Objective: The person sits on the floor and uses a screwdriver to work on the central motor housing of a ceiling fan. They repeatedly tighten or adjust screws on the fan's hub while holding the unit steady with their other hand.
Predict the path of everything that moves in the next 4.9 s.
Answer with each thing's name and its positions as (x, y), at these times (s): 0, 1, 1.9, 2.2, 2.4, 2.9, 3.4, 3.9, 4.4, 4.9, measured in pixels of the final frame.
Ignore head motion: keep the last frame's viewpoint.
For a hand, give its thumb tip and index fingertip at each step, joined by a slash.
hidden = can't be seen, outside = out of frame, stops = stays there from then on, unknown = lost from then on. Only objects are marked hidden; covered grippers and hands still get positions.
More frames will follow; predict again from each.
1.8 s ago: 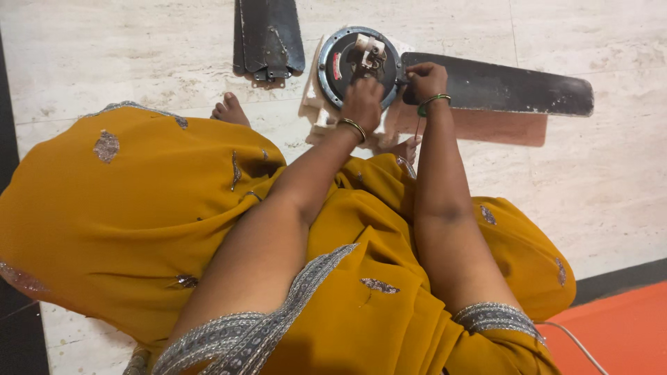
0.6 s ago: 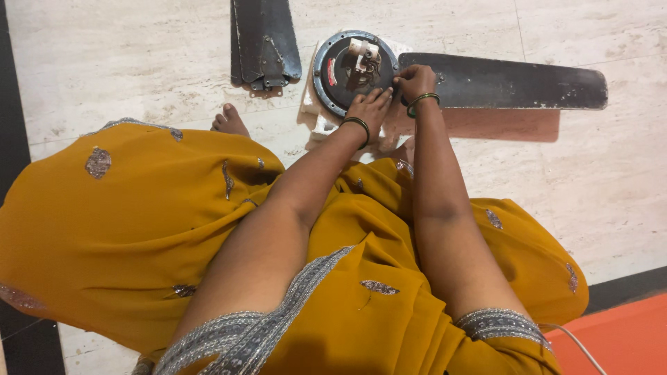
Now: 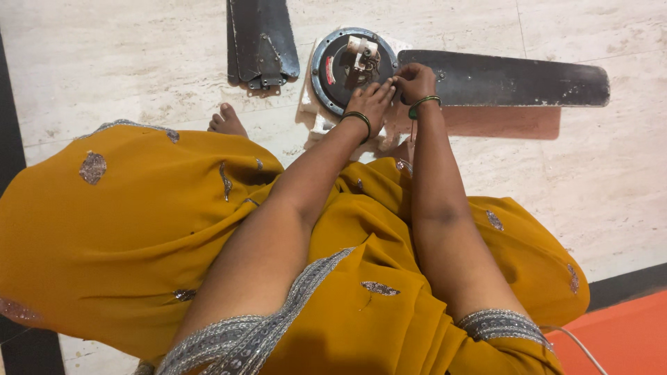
green-handled screwdriver: (413, 115) (415, 116) (428, 84) (442, 59) (429, 56) (424, 56) (417, 55) stops
right hand: (393, 77)/(397, 73) (398, 77)/(399, 74) (441, 59)/(445, 46) (459, 52)/(468, 32) (442, 49)/(450, 31) (436, 49)/(436, 33) (423, 46)/(424, 32) (415, 46)/(424, 32) (411, 44)/(423, 35) (415, 50)/(422, 31)

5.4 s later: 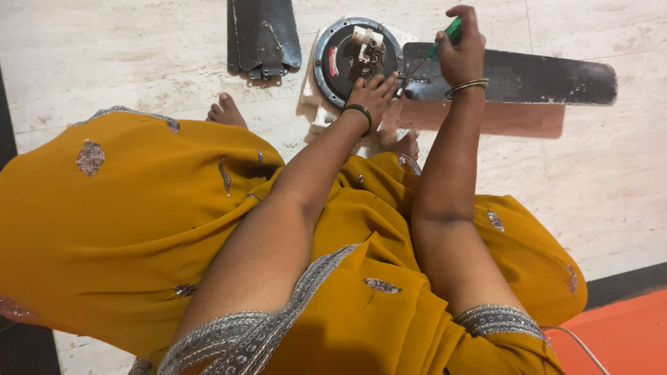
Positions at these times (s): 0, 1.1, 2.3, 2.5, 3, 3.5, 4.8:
right hand: (441, 32)/(448, 18) (402, 92)/(402, 85) (392, 111)/(395, 93) (392, 112)/(393, 93) (390, 119)/(393, 93) (394, 106)/(393, 98) (407, 67)/(407, 63)

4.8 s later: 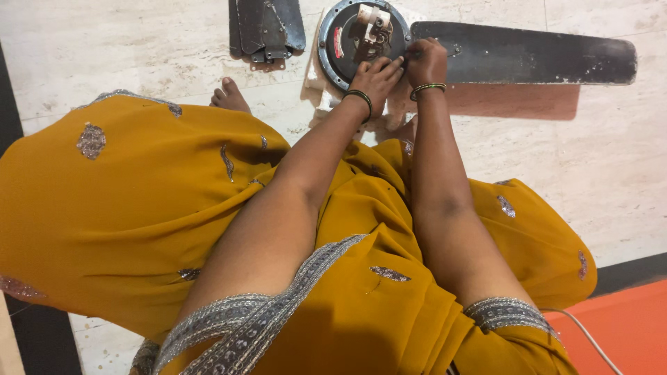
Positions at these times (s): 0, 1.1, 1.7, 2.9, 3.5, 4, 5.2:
green-handled screwdriver: hidden hidden hidden (422, 57) (422, 58) (422, 56) (448, 38)
right hand: (411, 52)/(410, 48) (409, 56)/(406, 48) (412, 56)/(410, 50) (411, 54)/(411, 49) (410, 53)/(410, 47) (410, 53)/(411, 47) (455, 29)/(474, 16)

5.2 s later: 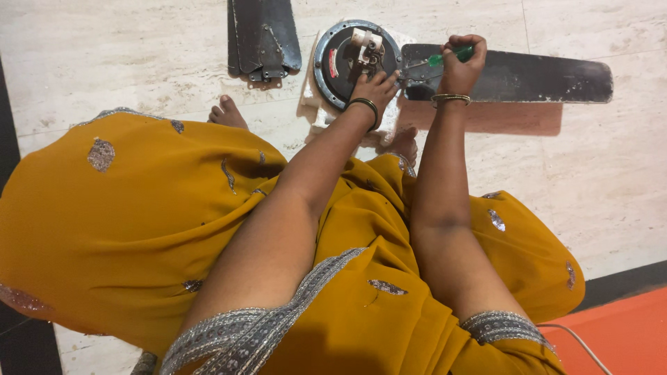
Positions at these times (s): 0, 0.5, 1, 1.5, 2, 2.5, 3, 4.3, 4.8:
green-handled screwdriver: (438, 59) (430, 59) (421, 57) (427, 56) (423, 49) (425, 45) (425, 44) (413, 67) (413, 67)
right hand: (444, 51)/(462, 39) (434, 46)/(445, 38) (416, 45)/(424, 38) (426, 40)/(440, 33) (414, 39)/(431, 27) (421, 44)/(433, 24) (415, 42)/(434, 24) (402, 68)/(406, 63) (404, 68)/(409, 67)

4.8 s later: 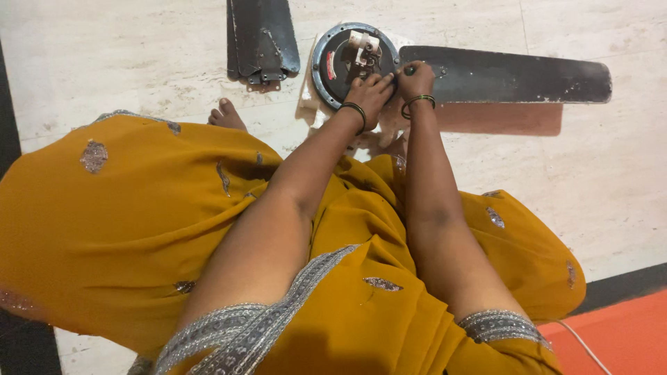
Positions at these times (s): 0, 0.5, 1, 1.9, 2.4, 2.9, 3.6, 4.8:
left hand: (373, 110)/(390, 85) (381, 106)/(389, 79) (384, 93)/(392, 72) (382, 95)/(388, 78) stops

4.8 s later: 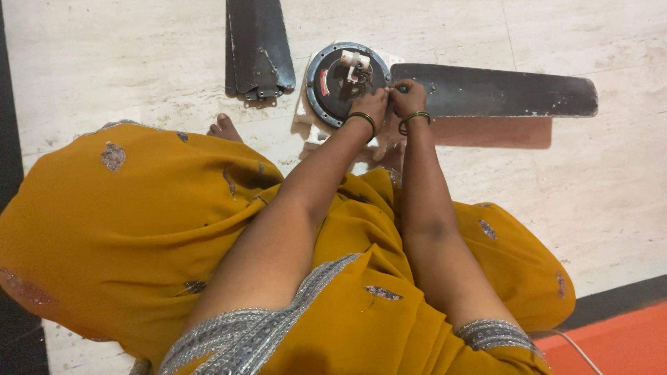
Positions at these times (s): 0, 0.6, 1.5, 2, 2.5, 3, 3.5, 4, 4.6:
green-handled screwdriver: (402, 90) (414, 84) (418, 76) (409, 78) (404, 84) (400, 87) (401, 85) hidden hidden
right hand: (390, 89)/(394, 87) (406, 80)/(407, 74) (425, 67)/(434, 56) (412, 67)/(416, 59) (398, 81)/(401, 77) (391, 89)/(394, 87) (393, 86)/(400, 83) stops

